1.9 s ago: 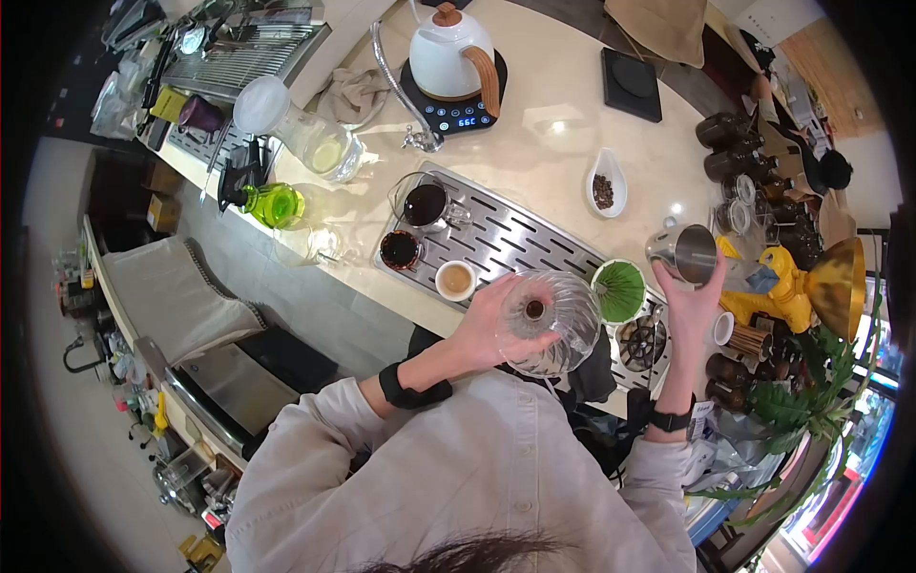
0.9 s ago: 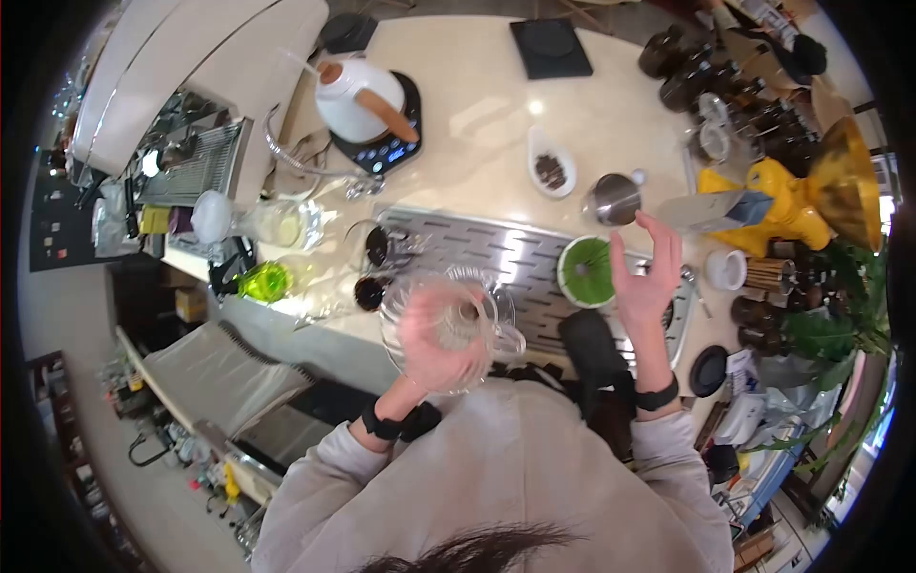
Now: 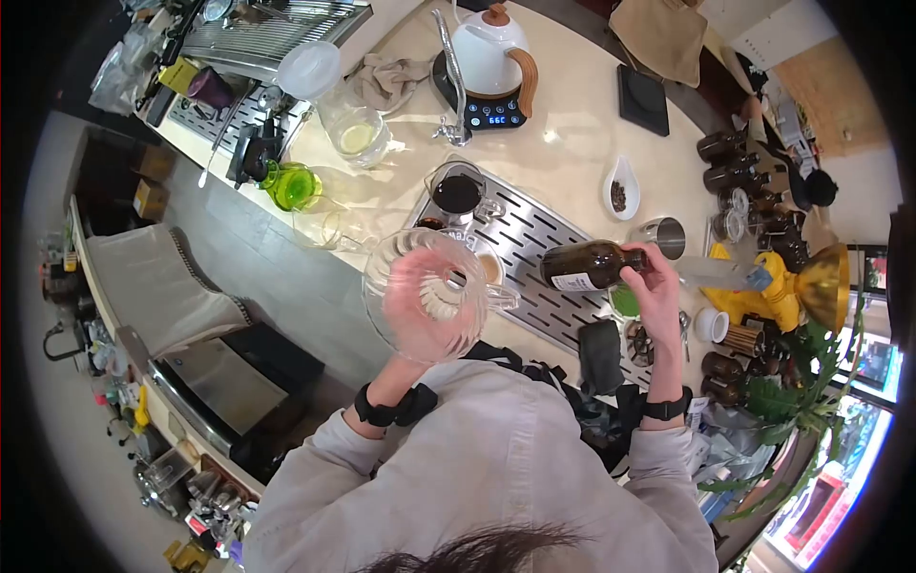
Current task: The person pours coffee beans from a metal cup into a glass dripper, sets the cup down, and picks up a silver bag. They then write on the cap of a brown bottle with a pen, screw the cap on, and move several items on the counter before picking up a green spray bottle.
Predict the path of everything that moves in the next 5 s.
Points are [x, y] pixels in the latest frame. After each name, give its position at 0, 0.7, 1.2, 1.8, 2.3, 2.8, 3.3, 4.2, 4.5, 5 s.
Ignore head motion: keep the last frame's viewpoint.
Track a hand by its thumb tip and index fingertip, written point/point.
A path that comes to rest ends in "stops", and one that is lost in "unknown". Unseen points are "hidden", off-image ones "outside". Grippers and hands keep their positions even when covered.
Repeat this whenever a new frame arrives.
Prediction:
ribbed glass dripper: [426, 294] [582, 272] [584, 275] [591, 274] [594, 272] [595, 274] [596, 275] [492, 254] [508, 251] [564, 234]
white ceramic bean dish: [620, 191] [620, 191] [620, 191] [701, 239] [666, 288] [662, 280] [657, 280] [588, 173] [591, 180] [600, 185]
left hand: [477, 295]/[436, 252] [599, 290]/[588, 245] [597, 283]/[587, 244] [598, 283]/[588, 246] [598, 281]/[590, 243] [599, 280]/[591, 243] [601, 281]/[589, 243] [543, 268]/[518, 223] [553, 264]/[533, 223] [592, 252]/[581, 192]
right hand: [619, 274]/[623, 248] [580, 285]/[588, 253] [600, 195]/[639, 163] [687, 261]/[720, 203] [679, 326]/[685, 242] [688, 301]/[674, 241] [685, 297]/[672, 242] [584, 200]/[605, 152] [590, 202]/[614, 160] [568, 285]/[607, 186]

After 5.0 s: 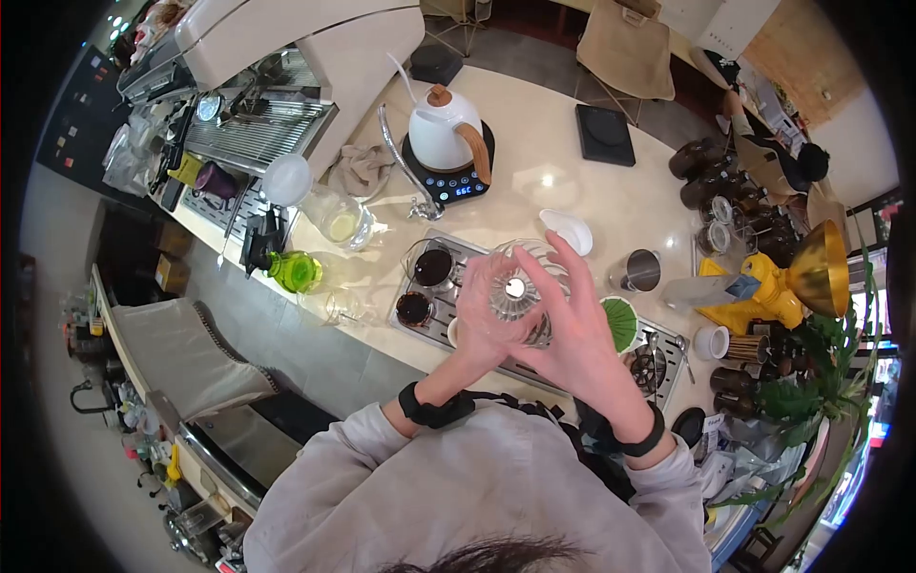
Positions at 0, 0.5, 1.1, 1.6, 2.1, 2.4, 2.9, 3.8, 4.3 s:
ribbed glass dripper: [515, 292] [658, 255] [650, 264] stops
brown glass bottle with white label: [538, 311] [538, 311] [535, 315] [553, 330] [550, 339] hidden hidden [541, 333] [541, 333]
brown glass bottle with white label: [730, 380] [730, 380] [730, 380] [730, 380] [730, 380] [730, 380] [730, 380] [730, 380] [749, 398]
left hand: [542, 304]/[516, 255] [552, 343]/[543, 291] [541, 326]/[541, 301] [550, 341]/[558, 321] [546, 352]/[559, 328] [600, 352]/[602, 301] [588, 338]/[583, 304] [583, 334]/[579, 321] [592, 344]/[594, 321]
right hand: [514, 339]/[521, 251] [634, 272]/[680, 218] [644, 284]/[686, 242] [690, 429]/[695, 428] [639, 400]/[644, 402] [628, 395]/[634, 395] [656, 322]/[663, 315] [757, 396]/[768, 397] [769, 424]/[780, 411]

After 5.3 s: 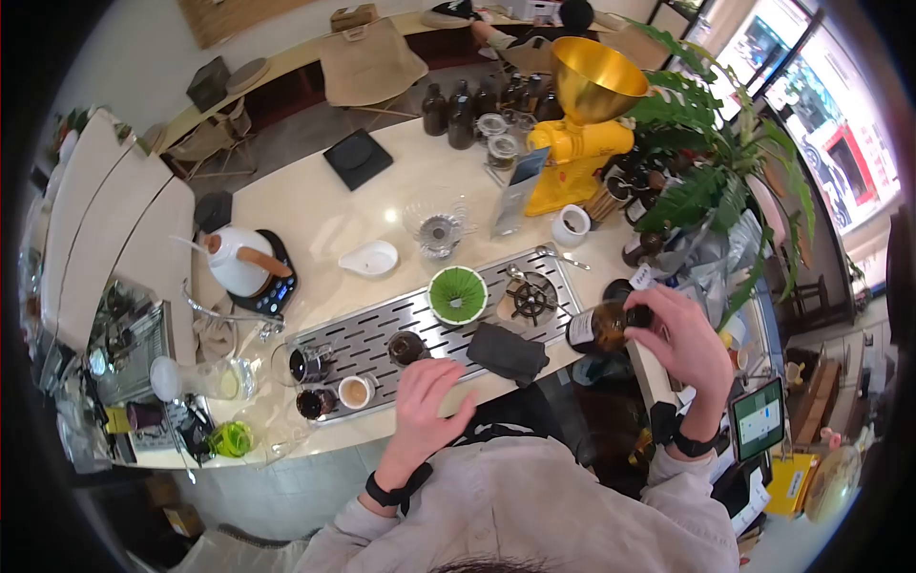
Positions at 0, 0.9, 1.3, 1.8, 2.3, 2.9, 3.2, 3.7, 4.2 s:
brown glass bottle with white label: [601, 328] [580, 333] [573, 335] [577, 336] [558, 338] [616, 246] [615, 235] stops
black screw cap: [640, 315] [624, 293] [607, 280] [609, 295] [606, 306] hidden hidden hidden hidden
left hand: [473, 396]/[462, 370] [604, 352]/[582, 302] [600, 362]/[579, 304] [602, 362]/[577, 309] [579, 363]/[553, 308] [437, 353]/[427, 345] [400, 342]/[395, 334] [393, 335]/[409, 338] [427, 345]/[392, 332]
right hand: [634, 336]/[633, 310] [603, 285]/[616, 294] [617, 297]/[597, 272] [593, 302]/[594, 292] [585, 310]/[578, 298] [625, 229]/[636, 224] [627, 215]/[638, 210] [641, 209]/[646, 212] [455, 315]/[445, 308]

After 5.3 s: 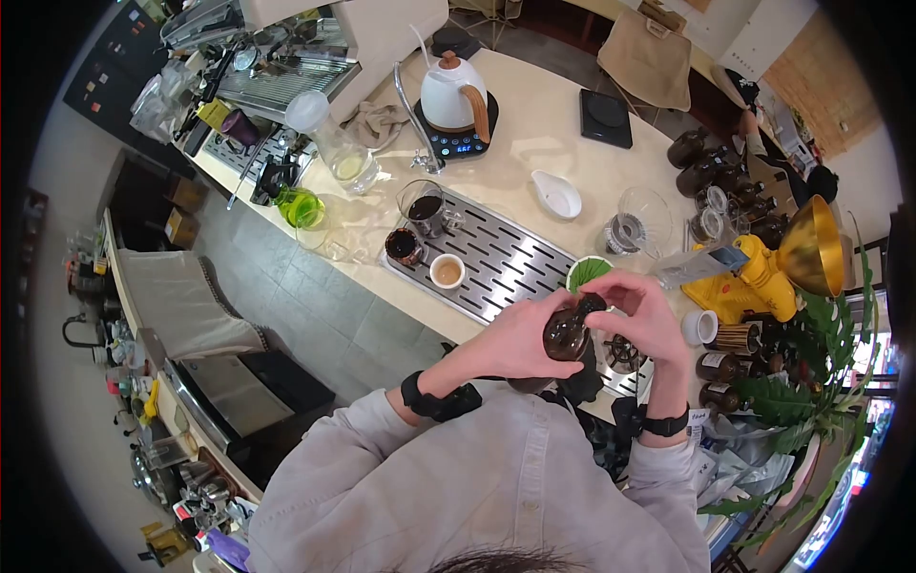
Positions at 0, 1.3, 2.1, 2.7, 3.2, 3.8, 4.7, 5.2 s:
brown glass bottle with white label: [563, 338] [570, 321] [550, 334] [551, 317] [535, 305] [534, 318] [526, 321] [519, 320]
black screw cap: [591, 304] [624, 287] [610, 308] [587, 304] [553, 277] [557, 273] [555, 282] [546, 282]
small white bottle stopper: [648, 235] [648, 235] [648, 235] hidden hidden hidden [638, 258] [663, 300]
left hand: [577, 365]/[573, 307] [581, 361]/[577, 288] [568, 371]/[573, 311] [574, 347]/[572, 294] [561, 324]/[547, 283] [559, 315]/[542, 285] [553, 324]/[540, 290] [547, 322]/[533, 290]
right hand: [584, 319]/[583, 293] [618, 294]/[616, 267] [598, 318]/[607, 302] [573, 314]/[590, 297] [633, 285]/[638, 271] [632, 276]/[631, 255] [625, 270]/[632, 262] [657, 305]/[660, 299]

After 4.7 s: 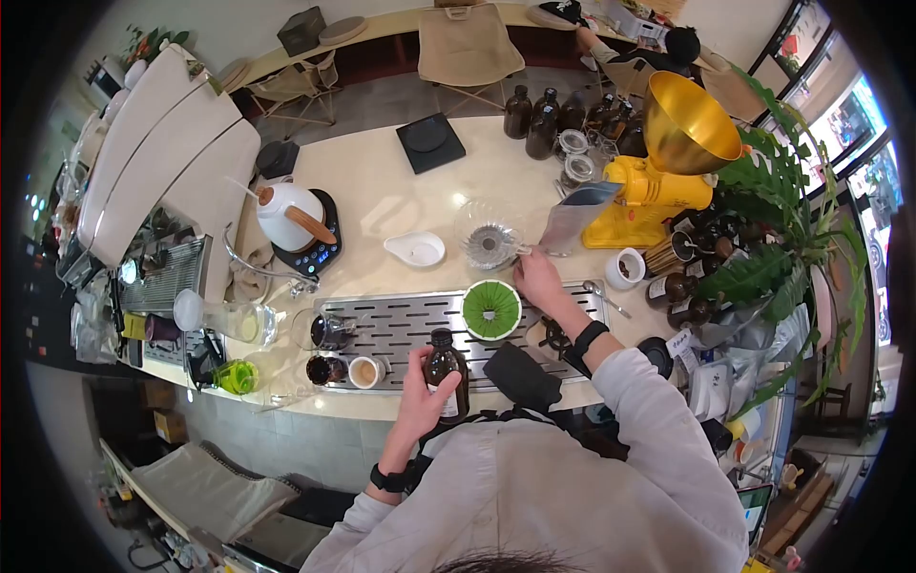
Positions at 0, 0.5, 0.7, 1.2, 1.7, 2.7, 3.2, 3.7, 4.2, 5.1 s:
brown glass bottle with white label: [445, 378] [442, 379] [454, 377] [462, 377] [463, 380] [490, 388] [533, 405] [525, 479] [572, 498] [570, 508]
black screw cap: [441, 338] [436, 341] [449, 338] [464, 335] [465, 338] [496, 347] [567, 375] [565, 472] [609, 495] [596, 508]
small white bottle stopper: [522, 252] [559, 280] [670, 286] [691, 279] [688, 279] [686, 277] hidden hidden hidden hidden
left hand: [458, 375]/[435, 350] [453, 376]/[430, 353] [461, 372]/[440, 349] [469, 371]/[450, 343] [468, 372]/[448, 342] [495, 382]/[473, 343] [544, 400]/[542, 356] [536, 483]/[549, 447] [581, 502]/[599, 472] [578, 516]/[588, 489]
right hand: [518, 270]/[521, 258] [559, 287]/[562, 278] [667, 284]/[674, 275] [686, 277]/[696, 279] [680, 286]/[700, 278] [680, 287]/[693, 294] [692, 429]/[698, 434] outside outside outside

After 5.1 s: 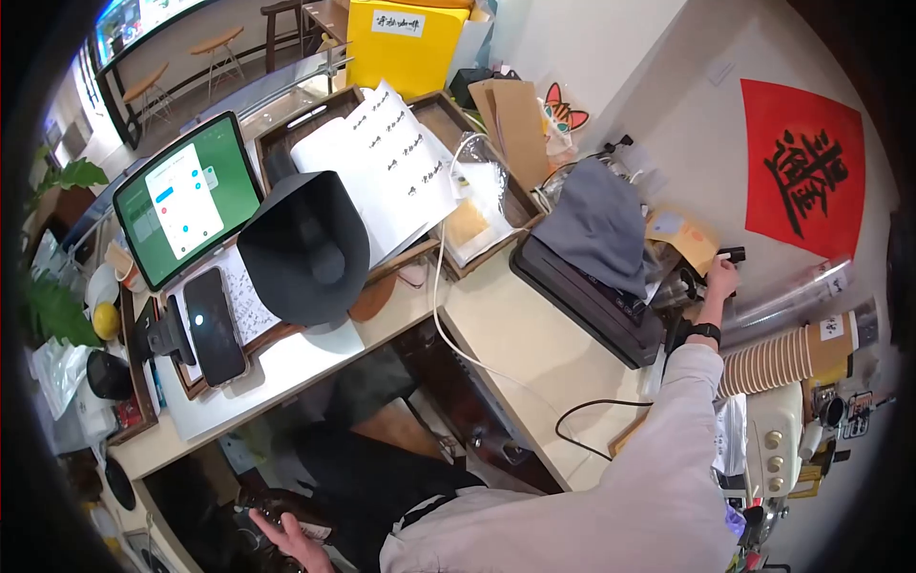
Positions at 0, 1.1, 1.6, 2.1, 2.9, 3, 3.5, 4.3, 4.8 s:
brown glass bottle with white label: [272, 527] [521, 392] [533, 353] [554, 353] stops
black screw cap: [240, 513] [527, 389] [545, 349] [578, 345] stops
white paint pen: hidden [647, 362] [629, 361] [636, 381] [698, 398] [693, 397] [689, 387] [682, 342] [669, 340]
white pen cap: hidden [599, 380] [586, 374] [584, 398] [541, 443] [541, 442] [532, 424] [528, 383] [234, 452]
left hand: [276, 513]/[248, 504] [535, 417]/[525, 358] [548, 384]/[537, 322] [556, 407]/[553, 347] [555, 444]/[538, 453] [557, 443]/[544, 449] [549, 432]/[528, 437] [553, 391]/[533, 386] [276, 444]/[257, 460]
right hand: [716, 252]/[718, 263] [666, 346]/[655, 350] [635, 350]/[628, 352] [636, 370]/[631, 375] [702, 392]/[707, 375] [703, 390]/[698, 377] [704, 378]/[688, 373] [661, 327]/[661, 329] [644, 324]/[638, 313]

